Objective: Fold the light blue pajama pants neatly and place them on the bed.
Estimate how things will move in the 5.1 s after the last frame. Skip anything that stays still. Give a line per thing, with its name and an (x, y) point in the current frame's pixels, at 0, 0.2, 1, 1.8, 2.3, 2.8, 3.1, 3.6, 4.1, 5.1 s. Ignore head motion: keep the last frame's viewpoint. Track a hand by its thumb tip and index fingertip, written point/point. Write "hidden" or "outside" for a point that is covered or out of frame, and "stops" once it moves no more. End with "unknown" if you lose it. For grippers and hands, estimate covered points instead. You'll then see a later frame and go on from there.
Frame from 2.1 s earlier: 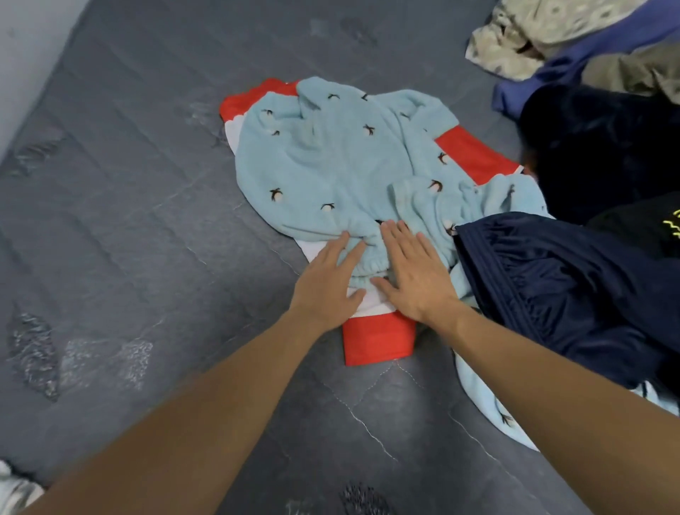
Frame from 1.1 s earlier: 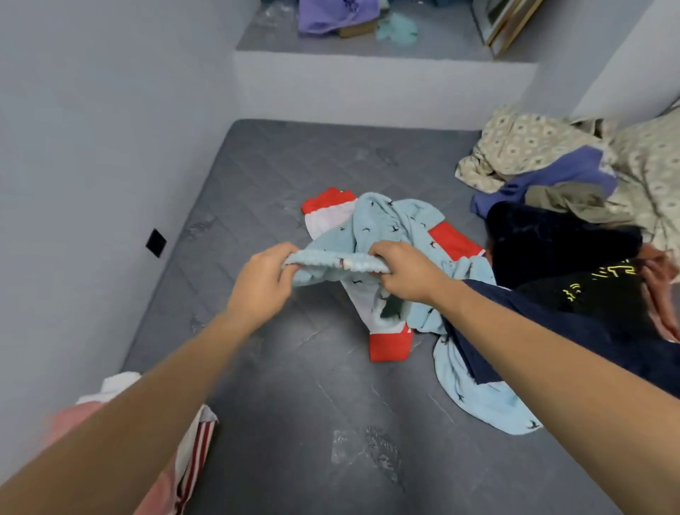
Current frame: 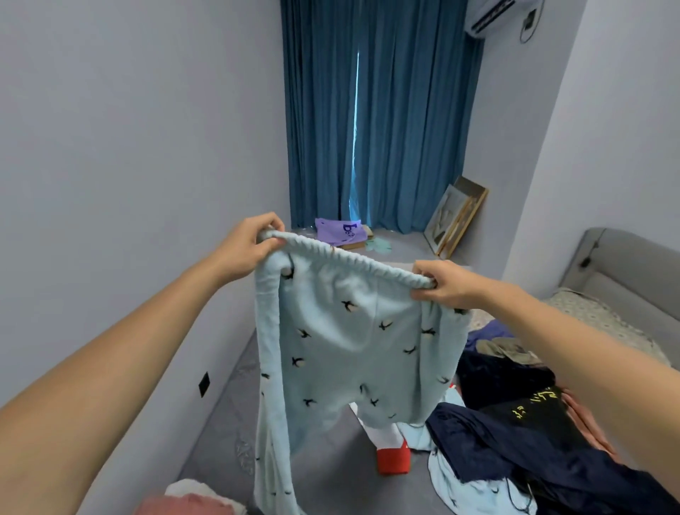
light blue pajama pants: (345, 356) (359, 365) (383, 351) (393, 361) (378, 406) (373, 420) (377, 433) (370, 440) (369, 388) (414, 310)
left hand: (281, 241)/(280, 240) (283, 232)/(284, 234) (279, 217)/(275, 221) (291, 246)/(290, 243) (307, 309)/(304, 310) (358, 340)/(352, 323) (383, 361)/(371, 337) (356, 355)/(355, 345) (330, 279)/(331, 273) (345, 110)/(352, 109)
right hand: (413, 297)/(423, 289) (442, 306)/(457, 298) (464, 244)/(484, 236) (454, 245)/(463, 253) (415, 309)/(431, 310) (377, 334)/(383, 329) (372, 341)/(376, 335) (385, 363)/(371, 352) (398, 293)/(401, 287) (454, 152)/(451, 141)

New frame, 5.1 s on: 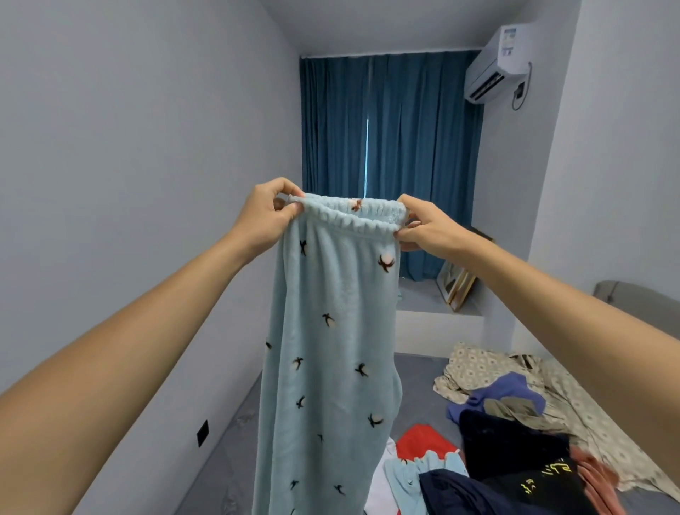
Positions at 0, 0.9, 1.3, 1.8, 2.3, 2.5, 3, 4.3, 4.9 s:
light blue pajama pants: (331, 382) outside hidden outside outside outside outside outside outside
left hand: (298, 203)/(302, 204) (283, 271)/(290, 275) (259, 322)/(263, 328) (333, 400)/(337, 398) (338, 462)/(335, 456) outside outside outside outside
right hand: (395, 234)/(393, 224) (455, 308)/(446, 290) (428, 354)/(434, 342) (407, 422)/(402, 412) (386, 470)/(385, 455) outside outside outside outside

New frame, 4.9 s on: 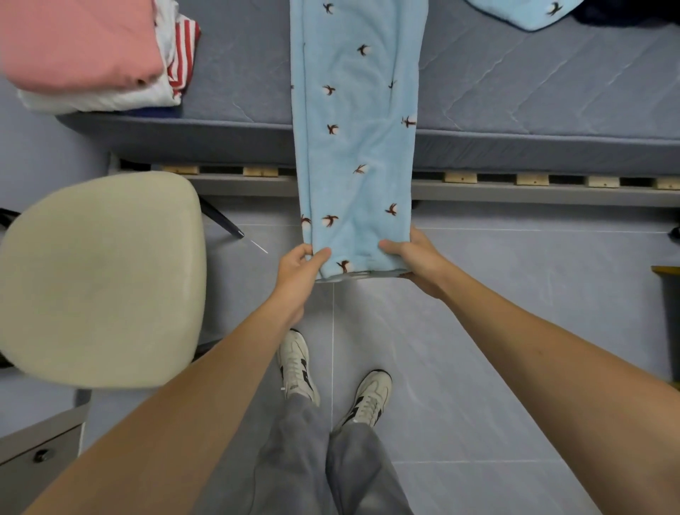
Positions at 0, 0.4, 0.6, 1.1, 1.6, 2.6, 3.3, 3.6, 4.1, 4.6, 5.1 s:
light blue pajama pants: (356, 90) (361, 75) (361, 68) (366, 15) outside outside outside outside outside outside (346, 23)
left hand: (328, 252)/(326, 257) (317, 248)/(315, 252) (310, 248)/(298, 247) (300, 222)/(315, 227) (287, 69)/(328, 104) outside outside outside (314, 21)/(298, 1) (298, 114)/(281, 77) (281, 123)/(313, 85)
right hand: (379, 244)/(379, 227) (404, 237)/(407, 236) (408, 239)/(424, 229) (418, 220)/(413, 221) (457, 83)/(436, 101) outside outside outside (388, 26)/(402, 8) (384, 116)/(403, 76) (402, 125)/(370, 82)

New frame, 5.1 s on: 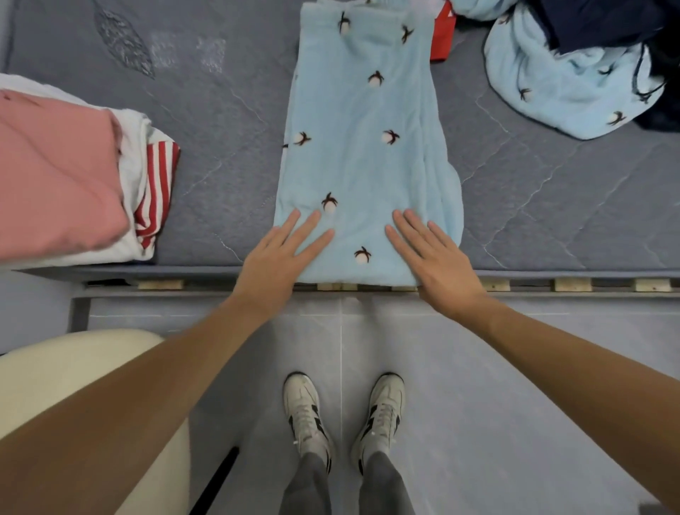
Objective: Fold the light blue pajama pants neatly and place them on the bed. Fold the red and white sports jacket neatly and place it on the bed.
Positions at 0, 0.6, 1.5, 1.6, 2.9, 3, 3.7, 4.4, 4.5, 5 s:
light blue pajama pants: (367, 149) (377, 94) (371, 68) (371, 68) (258, 171) (260, 165) (260, 149) stops
red and white sports jacket: (440, 30) (440, 30) (440, 30) (440, 30) (440, 30) (440, 30) (440, 30) (440, 30) outside outside
left hand: (284, 267)/(326, 229) (286, 155)/(318, 133) (357, 82)/(345, 41) (358, 85)/(342, 42) (234, 201)/(179, 148) (241, 189)/(200, 120) (290, 157)/(267, 113) (423, 27)/(405, 7) (420, 27)/(406, 9) (372, 54)/(364, 39)
right hand: (436, 268)/(397, 222) (480, 142)/(463, 130) (380, 73)/(387, 37) (380, 74)/(397, 33) (292, 191)/(321, 123) (297, 182)/(321, 110) (336, 137)/(345, 87) (445, 43)/(454, 1) (440, 39)/outside (414, 60)/(411, 28)

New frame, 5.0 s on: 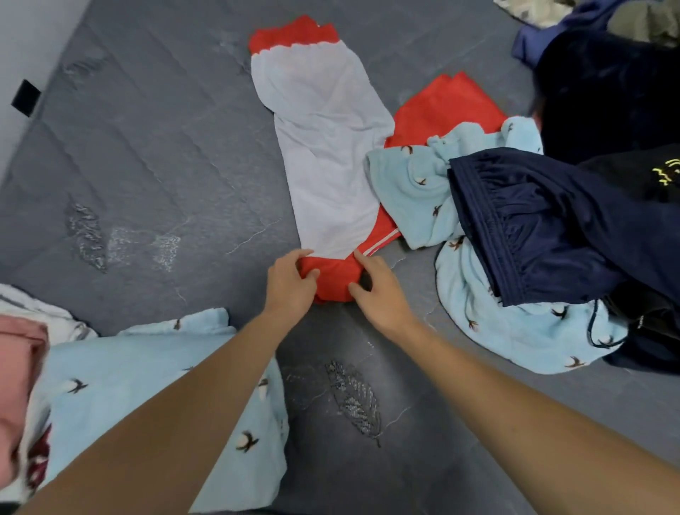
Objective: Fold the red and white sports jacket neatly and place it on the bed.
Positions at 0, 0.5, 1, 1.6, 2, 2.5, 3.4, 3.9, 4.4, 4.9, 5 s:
red and white sports jacket: (335, 154) (299, 182) (296, 192) (268, 154) outside hidden hidden (454, 258) (354, 240) (362, 257) (363, 258)
left hand: (315, 273)/(311, 253) (241, 291)/(247, 274) (236, 267)/(273, 250) (174, 190)/(210, 181) unknown
right hand: (354, 287)/(356, 251) (310, 312)/(297, 269) (311, 285)/(298, 252) (334, 220)/(312, 206) unknown

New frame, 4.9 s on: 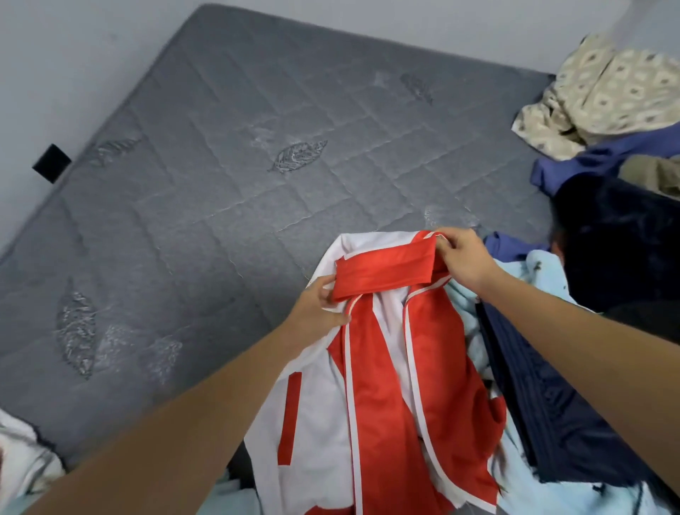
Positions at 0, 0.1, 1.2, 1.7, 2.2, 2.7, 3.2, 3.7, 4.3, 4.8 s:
red and white sports jacket: (377, 382) (377, 382) (375, 375) (375, 391) (391, 320) hidden hidden hidden outside (602, 433)
left hand: (341, 324)/(338, 281) (353, 311)/(342, 264) (349, 225)/(348, 242) (346, 293)/(347, 290) (319, 114)/(326, 124) unknown
right hand: (436, 241)/(429, 251) (441, 243)/(430, 251) (434, 228)/(434, 250) (445, 235)/(446, 259) (536, 74)/(534, 133) unknown

